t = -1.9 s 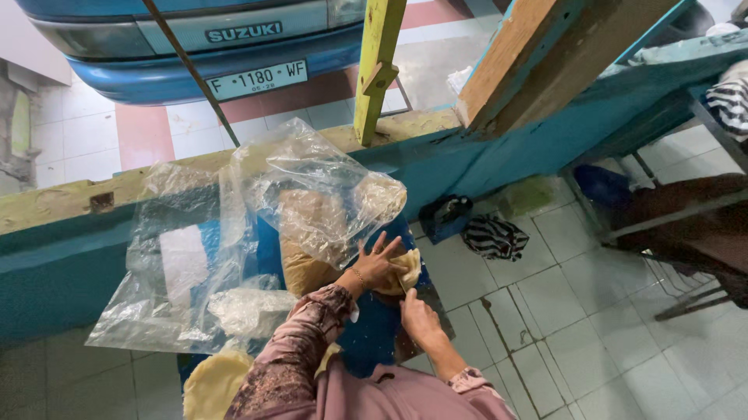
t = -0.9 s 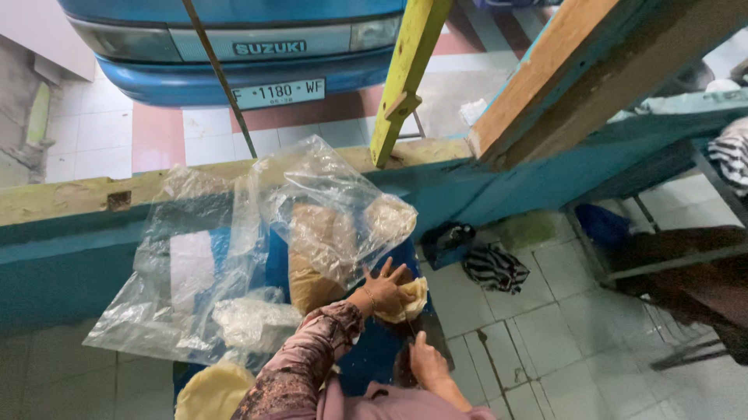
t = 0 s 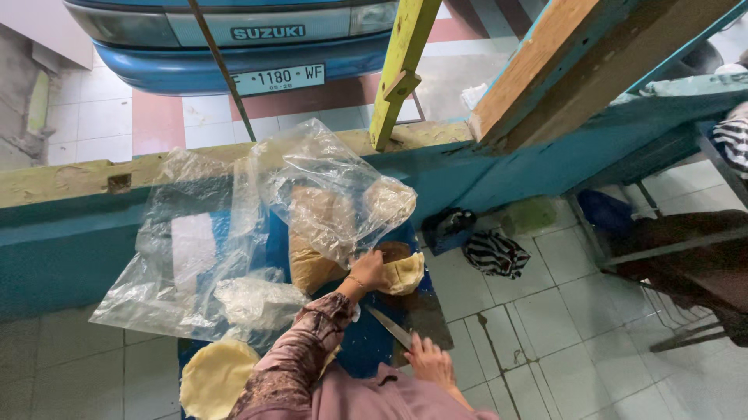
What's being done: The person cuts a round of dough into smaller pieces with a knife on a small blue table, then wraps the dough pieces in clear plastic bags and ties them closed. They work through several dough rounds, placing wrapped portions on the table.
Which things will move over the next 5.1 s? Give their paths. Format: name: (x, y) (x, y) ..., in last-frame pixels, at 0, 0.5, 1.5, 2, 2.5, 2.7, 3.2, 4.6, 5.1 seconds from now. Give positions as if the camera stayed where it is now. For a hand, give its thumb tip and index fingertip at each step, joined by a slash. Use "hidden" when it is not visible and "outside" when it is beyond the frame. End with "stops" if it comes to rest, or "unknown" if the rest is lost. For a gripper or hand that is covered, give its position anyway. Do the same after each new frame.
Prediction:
red-handled knife: (400, 334) (399, 321) (397, 321) (413, 319) (389, 291) (410, 318) (391, 338) (391, 331) (391, 331)
pale dough wedge: (404, 274) (402, 274) (398, 275) (398, 275) (398, 275) (398, 275) (398, 275) (342, 284) (346, 286)
pale dough wedge: hidden hidden (368, 291) (369, 291) (369, 290) (370, 297) (355, 305) (327, 307) (327, 307)
left hand: (394, 281)/(386, 254) (398, 284)/(385, 266) (385, 290)/(380, 276) (388, 284)/(382, 275) (386, 281)/(379, 273) (388, 286)/(383, 275) (354, 293)/(357, 287) (221, 367)/(177, 352) (226, 368)/(205, 365)
right hand: (400, 350)/(410, 323) (398, 249)/(402, 253) (398, 329)/(410, 310) (429, 348)/(431, 325) (404, 313)/(395, 286) (430, 349)/(417, 318) (406, 332)/(408, 319) (349, 276)/(349, 247) (361, 284)/(359, 265)

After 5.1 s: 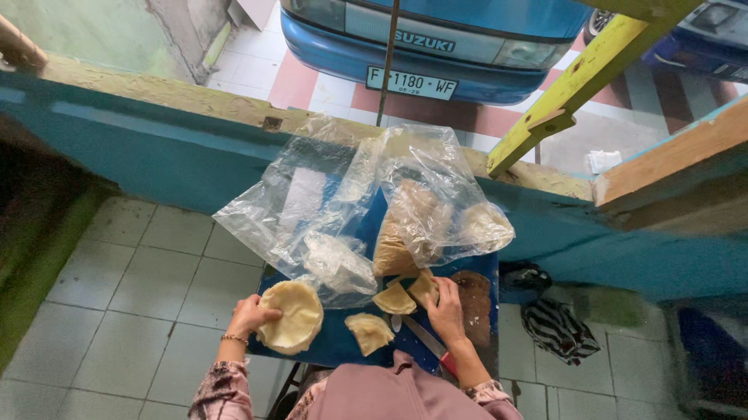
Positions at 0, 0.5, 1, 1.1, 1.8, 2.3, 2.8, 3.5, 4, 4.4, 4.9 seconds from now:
red-handled knife: (434, 345) (434, 345) (434, 345) (434, 345) (437, 356) (483, 327) (467, 319) (468, 328) (465, 319) stops
pale yellow dough round: (290, 316) (313, 320) (480, 298) (480, 298) (471, 306) (470, 310) (472, 309) (468, 312) (465, 308) stops
left hand: (287, 312)/(271, 301) (313, 338)/(296, 294) (474, 300)/(459, 262) (480, 300)/(463, 263) (468, 300)/(450, 278) (459, 299)/(440, 282) (453, 299)/(458, 282) (452, 314)/(480, 300) (449, 308)/(478, 298) (457, 303)/(479, 296) (459, 301)/(478, 298)
right hand: (428, 294)/(433, 276) (404, 342)/(417, 302) (491, 303)/(492, 289) (483, 296)/(492, 286) (442, 373)/(452, 353) (476, 355)/(490, 334) (471, 349)/(472, 313) (475, 360)/(472, 323) (469, 351)/(471, 313) (467, 354)/(468, 315) (461, 359)/(469, 326)

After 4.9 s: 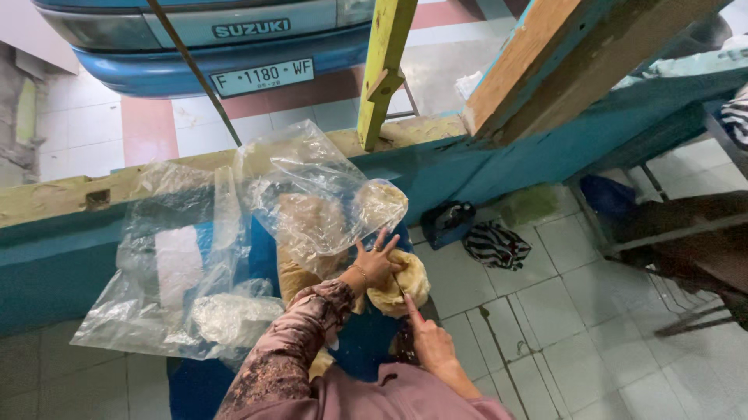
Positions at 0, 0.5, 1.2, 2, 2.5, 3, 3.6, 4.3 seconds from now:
red-handled knife: (403, 294) (417, 325) (417, 293) (408, 289) (407, 286) (399, 271) (407, 291) (433, 329)
left hand: (394, 278)/(411, 266) (394, 279)/(410, 263) (395, 286)/(393, 262) (395, 292)/(389, 266) (396, 292)/(389, 257) stops
right hand: (420, 331)/(413, 298) (420, 354)/(419, 323) (421, 322)/(421, 294) (416, 320)/(413, 291) (415, 309)/(411, 281) (409, 297)/(400, 262) (413, 313)/(408, 282) (441, 378)/(445, 333)

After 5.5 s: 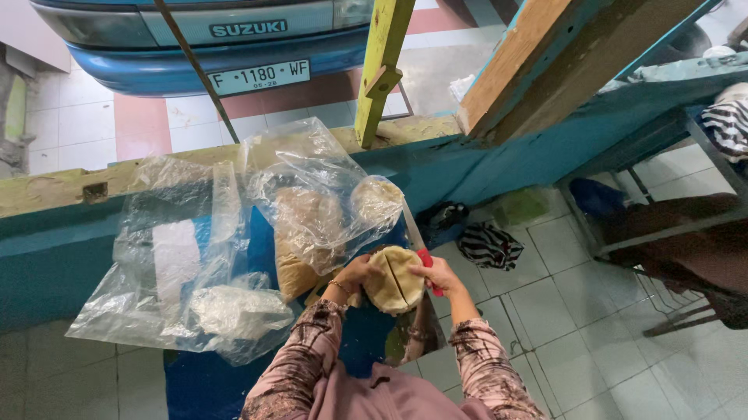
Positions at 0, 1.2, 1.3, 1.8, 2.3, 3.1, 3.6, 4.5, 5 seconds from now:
red-handled knife: (421, 247) (398, 285) (392, 276) (431, 327) (406, 300) (401, 297) (415, 307) (428, 322) (420, 317)
left hand: (396, 268)/(397, 255) (376, 257)/(370, 248) (376, 257)/(370, 248) (376, 258)/(370, 248) (370, 280)/(362, 269) (370, 289)/(364, 287) (368, 319)/(360, 316) (365, 312)/(358, 305) (381, 355)/(381, 331)
right hand: (395, 260)/(402, 262) (405, 301)/(400, 275) (401, 292)/(394, 264) (455, 368)/(445, 332) (421, 325)/(413, 297) (423, 321)/(405, 298) (446, 335)/(427, 313) (441, 332)/(429, 310) (417, 341)/(421, 313)

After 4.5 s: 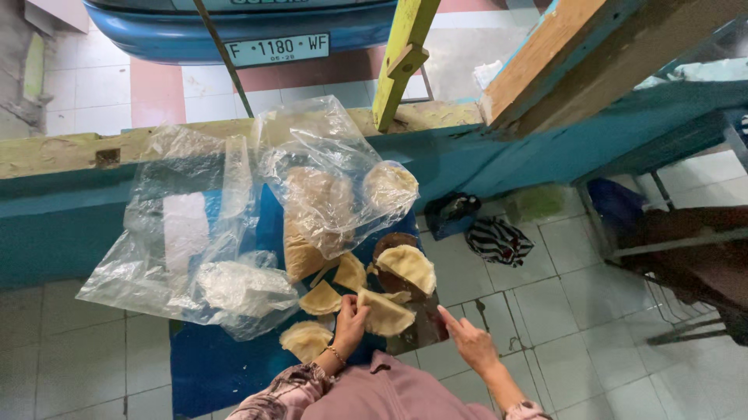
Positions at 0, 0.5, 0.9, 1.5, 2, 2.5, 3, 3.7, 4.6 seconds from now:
red-handled knife: (435, 313) (427, 307) (421, 298) (428, 323) (437, 320) (441, 255) (445, 250) (412, 296) (411, 303)
half-moon dough piece: (385, 313) (393, 324) (389, 334) (381, 326) stops
left hand: (372, 297)/(364, 290) (385, 342)/(387, 318) (371, 351)/(378, 329) (361, 307)/(356, 298) (370, 300)/(365, 301) (416, 266)/(401, 251) (414, 262)/(398, 238) (401, 269)/(386, 268) (398, 288)/(425, 276)
right hand: (447, 323)/(437, 300) (422, 330)/(428, 303) (409, 315)/(404, 312) (421, 342)/(406, 329) (426, 314)/(439, 306) (414, 267)/(423, 267) (417, 264)/(430, 257) (412, 310)/(420, 307) (407, 314)/(418, 308)

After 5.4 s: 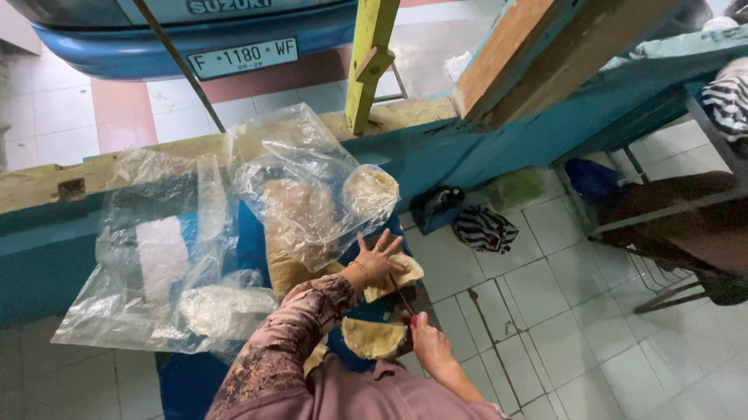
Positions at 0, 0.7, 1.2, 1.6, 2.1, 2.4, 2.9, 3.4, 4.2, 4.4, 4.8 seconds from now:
red-handled knife: (407, 307) (429, 338) (412, 255) (423, 246) (404, 271) (353, 264) (387, 261) (368, 264) (417, 300) (414, 322) (409, 318)
pale yellow dough round: (395, 275) (397, 273) (389, 270) (410, 272) (384, 295) (350, 292) (361, 273) (345, 274) (341, 279) stops
pale dough wedge: hidden hidden hidden (381, 273) (318, 312) (298, 338) (306, 308) (313, 301) stops
left hand: (383, 291)/(413, 271) (387, 283)/(413, 268) (389, 275)/(368, 260) (395, 275)/(380, 255) (322, 314)/(307, 288) (303, 339)/(297, 317) (309, 297)/(304, 290) (315, 293)/(297, 294) (368, 324)/(373, 314) (376, 326)/(375, 312) (374, 341)/(375, 314)
right hand: (402, 312)/(414, 308) (433, 356)/(446, 352) (393, 256)/(406, 240) (400, 268)/(407, 252) (389, 297)/(391, 289) (356, 294)/(353, 281) (364, 270)/(373, 265) (344, 267)/(349, 264) (402, 300)/(408, 296) (392, 326)/(415, 307) (383, 332)/(395, 311)

